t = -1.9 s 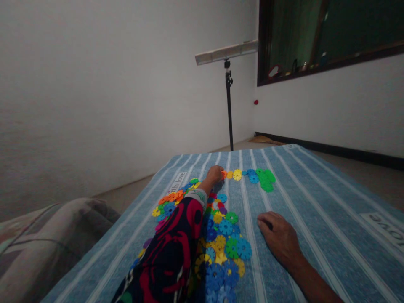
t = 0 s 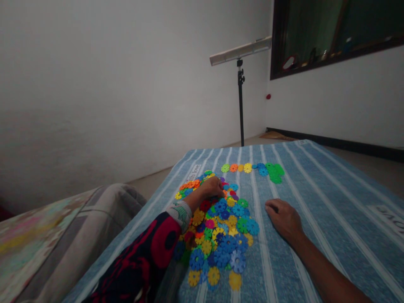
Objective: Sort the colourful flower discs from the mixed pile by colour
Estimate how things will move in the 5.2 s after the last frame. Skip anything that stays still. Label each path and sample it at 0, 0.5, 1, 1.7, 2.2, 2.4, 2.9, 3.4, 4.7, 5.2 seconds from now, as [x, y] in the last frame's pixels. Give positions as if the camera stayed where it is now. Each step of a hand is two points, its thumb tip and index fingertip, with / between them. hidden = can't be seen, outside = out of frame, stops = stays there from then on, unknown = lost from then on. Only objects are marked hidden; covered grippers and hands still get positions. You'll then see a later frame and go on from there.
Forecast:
orange flower disc: hidden [215, 192] [225, 174] [234, 167] [233, 167] [233, 167] [233, 167] hidden hidden hidden
orange flower disc: hidden [221, 193] [221, 193] [221, 193] [221, 193] [221, 193] [222, 194] [232, 170] stops
left hand: [221, 197]/[219, 195] [214, 190]/[212, 192] [221, 175]/[224, 173] [234, 165]/[232, 163] [221, 172]/[224, 170] [217, 186]/[220, 185] [218, 196]/[218, 193] [231, 168]/[230, 168] [231, 166]/[228, 165] [224, 166]/[221, 163]

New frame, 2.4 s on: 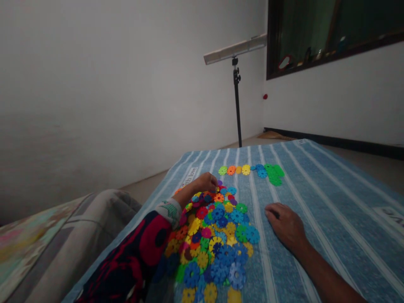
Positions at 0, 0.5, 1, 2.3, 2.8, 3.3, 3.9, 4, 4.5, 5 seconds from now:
orange flower disc: [219, 198] [220, 199] [230, 173] stops
left hand: [215, 190]/[217, 189] [216, 201]/[216, 198] [229, 171]/[227, 170] [229, 169]/[225, 167] [222, 168]/[219, 166] [225, 169]/[222, 167] [225, 169]/[222, 167] unknown

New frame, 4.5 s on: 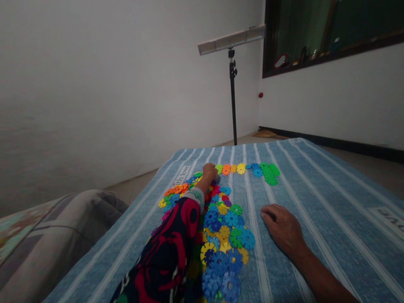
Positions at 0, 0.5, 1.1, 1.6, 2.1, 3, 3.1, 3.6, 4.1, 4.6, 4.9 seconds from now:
right hand: [264, 213]/[260, 217] [264, 214]/[261, 217] [266, 215]/[262, 215] [267, 212]/[263, 212] [267, 212]/[264, 212] [267, 212]/[265, 211] [267, 212]/[265, 211] [268, 212]/[267, 212] [268, 212]/[267, 211] [268, 213]/[267, 213] [266, 215]/[265, 216]

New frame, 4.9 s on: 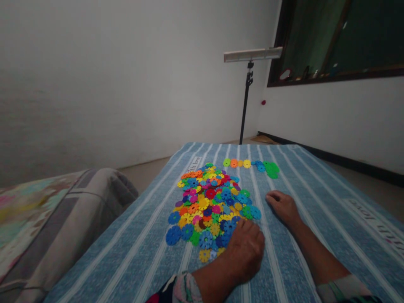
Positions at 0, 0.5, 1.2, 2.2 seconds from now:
left hand: [262, 246]/[260, 245] [268, 260]/[270, 256] [286, 273]/[286, 261] [291, 278]/[287, 266]
right hand: [268, 196]/[265, 198] [267, 196]/[264, 198] [243, 207]/[242, 203] [247, 207]/[244, 209]

